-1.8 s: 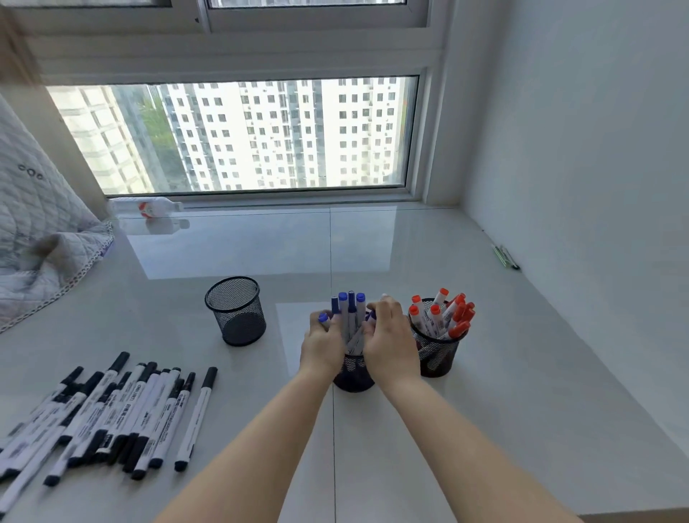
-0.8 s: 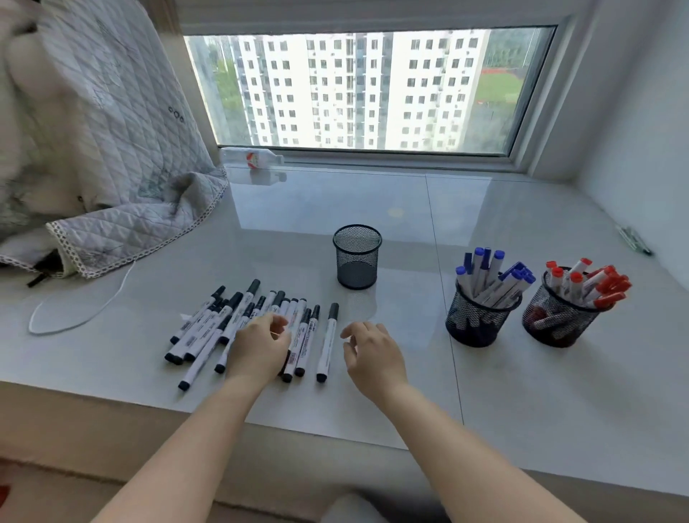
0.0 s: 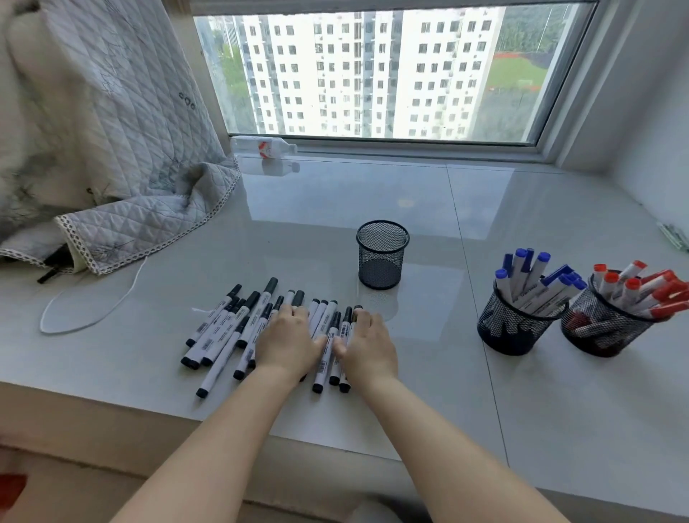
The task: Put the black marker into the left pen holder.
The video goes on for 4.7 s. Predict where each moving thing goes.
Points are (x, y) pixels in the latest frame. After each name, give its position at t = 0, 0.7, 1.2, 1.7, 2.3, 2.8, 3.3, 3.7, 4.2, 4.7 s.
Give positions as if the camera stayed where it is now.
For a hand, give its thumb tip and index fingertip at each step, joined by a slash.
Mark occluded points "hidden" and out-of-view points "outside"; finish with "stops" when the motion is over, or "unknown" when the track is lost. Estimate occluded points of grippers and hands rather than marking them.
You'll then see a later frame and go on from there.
black mesh pen holder: (381, 254) (381, 254) (381, 254) (381, 254) (381, 269) (405, 318) (413, 331) stops
bunch of black-capped markers: (314, 334) (335, 334) (326, 323) (334, 314) (333, 310) (335, 300) (392, 259) (394, 288) (412, 310) (402, 307)
pair of black-capped markers: (344, 347) (399, 344) (424, 308) (408, 192) (402, 239) (430, 295) (443, 315) (436, 316) (434, 317) hidden
left hand: (323, 327)/(303, 309) (349, 334)/(331, 320) (335, 327)/(320, 310) (343, 319)/(338, 324) (340, 319)/(335, 328) (354, 299)/(346, 311) (402, 238)/(405, 258) (406, 273)/(405, 281) (419, 289)/(388, 252) (379, 290)/(371, 263)
right hand: (336, 333)/(356, 309) (396, 344)/(401, 327) (411, 304)/(410, 302) (396, 170)/(390, 183) (387, 228)/(394, 246) (417, 282)/(417, 294) (430, 296)/(428, 301) (443, 289)/(437, 294) (440, 290)/(437, 290) (414, 299)/(416, 279)

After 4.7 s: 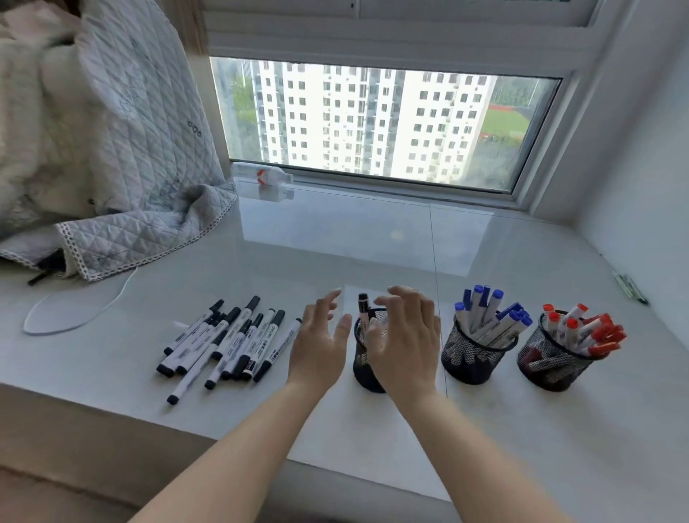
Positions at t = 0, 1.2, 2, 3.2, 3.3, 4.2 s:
bunch of black-capped markers: (233, 350) (236, 348) (268, 344) (311, 288) (318, 281) (360, 316)
bunch of black-capped markers: (268, 347) (277, 349) (338, 391) (421, 292) (414, 300) (403, 324)
left hand: (347, 313)/(342, 288) (261, 338)/(239, 332) (279, 346)/(250, 335) (333, 277)/(326, 292) (339, 269)/(334, 284) (384, 314)/(373, 321)
right hand: (377, 323)/(380, 305) (269, 329)/(298, 323) (321, 366)/(328, 364) (414, 272)/(404, 274) (407, 282)/(402, 284) (409, 302)/(401, 292)

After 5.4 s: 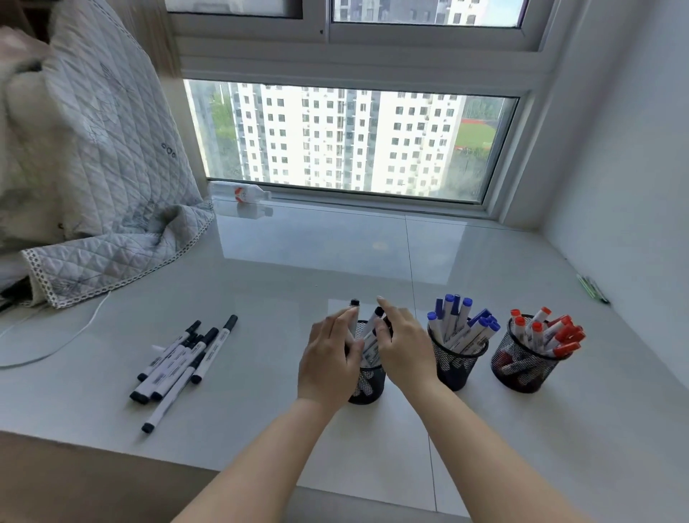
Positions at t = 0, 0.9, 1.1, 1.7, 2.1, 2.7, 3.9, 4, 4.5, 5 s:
bunch of black-capped markers: (167, 363) (167, 363) (167, 355) (162, 360) (152, 367) (159, 369) (306, 312) (309, 309) (323, 311) (315, 290)
bunch of black-capped markers: (194, 369) (194, 369) (194, 369) (187, 374) (192, 375) (223, 374) (400, 285) (394, 291) (375, 318) (374, 332)
left hand: (358, 335)/(355, 305) (178, 348)/(167, 338) (187, 346)/(171, 336) (172, 352)/(156, 340) (165, 366)/(142, 350) (178, 366)/(144, 365) (326, 303)/(321, 322) (328, 298)/(325, 320) (334, 292)/(347, 309) (319, 267)/(341, 285)
right hand: (377, 316)/(378, 292) (215, 367)/(204, 357) (203, 370)/(198, 357) (183, 379)/(193, 388) (178, 366)/(216, 355) (219, 381)/(235, 364) (380, 274)/(373, 289) (377, 279)/(370, 291) (357, 310)/(355, 315) (369, 299)/(365, 283)

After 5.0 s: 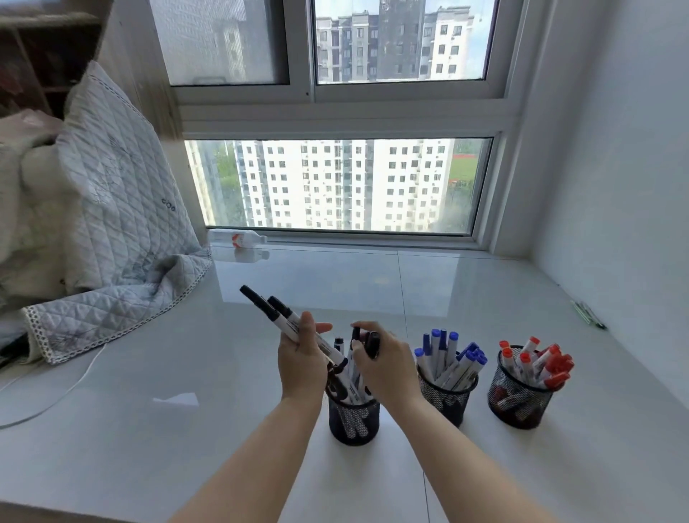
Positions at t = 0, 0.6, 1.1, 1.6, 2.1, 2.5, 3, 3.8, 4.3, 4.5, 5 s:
bunch of black-capped markers: (299, 333) (307, 317) (337, 337) (345, 341) (352, 351) (353, 370) (348, 390) hidden hidden hidden hidden
white marker with black cap: hidden hidden hidden hidden hidden hidden hidden (345, 383) (350, 378) (346, 357) (299, 292)
white marker with black cap: hidden hidden hidden hidden hidden hidden hidden (370, 390) (388, 370) (408, 348) (431, 301)
left hand: (303, 310)/(325, 326) (315, 302)/(330, 310) (347, 328)/(351, 323) (356, 334)/(365, 338) (361, 356)/(365, 350) (344, 349)/(349, 340) (324, 348)/(346, 350) (347, 355)/(356, 355) (364, 353)/(356, 354) (351, 324)/(345, 332) (262, 312)/(274, 314)
right hand: (355, 338)/(350, 323) (363, 341)/(354, 327) (370, 342)/(358, 331) (364, 334)/(360, 323) (342, 298)/(337, 293) (357, 321)/(347, 316) (349, 346)/(347, 322) (351, 379)/(356, 362) (390, 338)/(399, 343) (421, 313)/(426, 322) (434, 320)/(430, 318)

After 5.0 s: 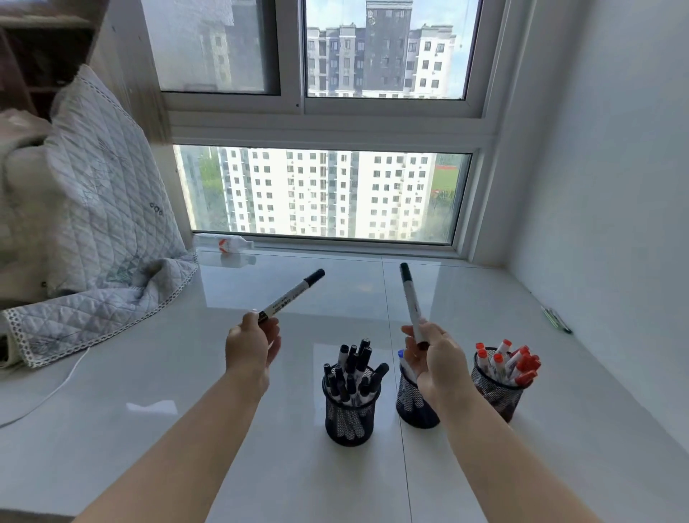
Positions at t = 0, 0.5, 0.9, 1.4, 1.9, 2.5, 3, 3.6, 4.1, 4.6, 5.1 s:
white marker with black cap: (291, 295) (258, 308) (280, 320) (296, 333) (308, 342) (325, 371) (331, 394) (331, 388) (331, 388) hidden hidden
white marker with black cap: (413, 305) (407, 325) (387, 347) (361, 368) (360, 385) (370, 380) (369, 383) hidden hidden hidden hidden
white marker with black cap: hidden hidden hidden hidden hidden hidden hidden (340, 370) (345, 370) (324, 323) (296, 294)
white marker with black cap: hidden hidden hidden hidden hidden hidden hidden (366, 395) (378, 379) (411, 324) (434, 325)
left hand: (254, 315)/(266, 317) (289, 321)/(292, 323) (303, 329)/(303, 331) (301, 326)/(303, 331) (315, 346)/(292, 307) (321, 344)/(314, 332) (326, 354)/(326, 363) (339, 339)/(347, 342) (347, 346)/(346, 352) (296, 281)/(296, 295) (291, 314)/(294, 315)
right hand: (417, 323)/(413, 321) (383, 334)/(382, 332) (373, 342)/(371, 347) (363, 347)/(361, 318) (364, 350)/(358, 334) (383, 351)/(372, 350) (380, 356)/(376, 355) (357, 378)/(361, 368) (378, 351)/(382, 347) (439, 310)/(436, 317) (399, 330)/(408, 320)

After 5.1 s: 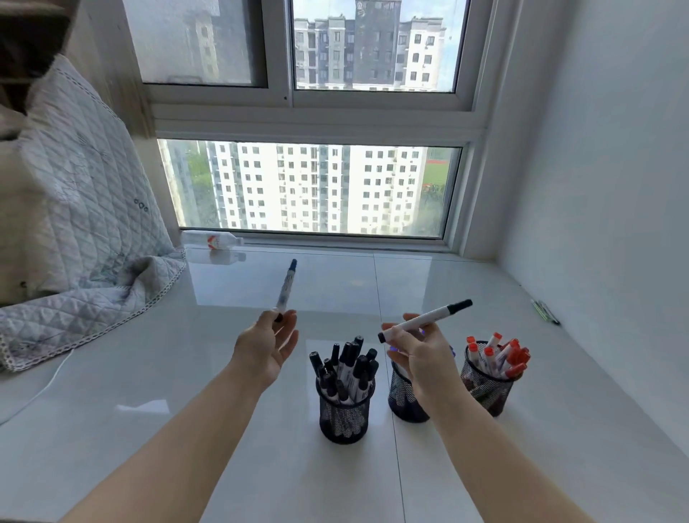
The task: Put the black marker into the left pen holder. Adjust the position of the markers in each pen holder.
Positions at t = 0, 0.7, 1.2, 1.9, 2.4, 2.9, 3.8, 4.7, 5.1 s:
black mesh pen holder: (344, 407) (344, 407) (344, 407) (344, 407) (344, 407) (344, 407) (346, 408) (308, 397) (282, 387)
mesh pen holder with blue markers: (411, 389) (411, 389) (411, 389) (411, 389) (411, 389) (411, 389) (418, 385) (400, 403) (384, 419)
white marker with black cap: (285, 291) (282, 310) (298, 323) (329, 347) (337, 382) hidden hidden hidden hidden
white marker with black cap: (425, 320) (377, 370) (364, 379) (363, 384) (365, 383) hidden hidden hidden hidden
left hand: (280, 311)/(283, 313) (312, 329)/(307, 326) (312, 323)/(312, 328) (332, 331)/(321, 298) (336, 362)/(332, 368) (357, 408)/(323, 360) (365, 405)/(338, 376) (326, 392)/(296, 369) (298, 378)/(266, 363)
right hand: (390, 326)/(399, 315) (366, 374)/(376, 367) (363, 366)/(364, 342) (365, 377)/(357, 368) (367, 378)/(362, 363) (380, 395)/(369, 383) (400, 391)/(440, 363) (378, 409)/(410, 382) (361, 427)/(393, 399)

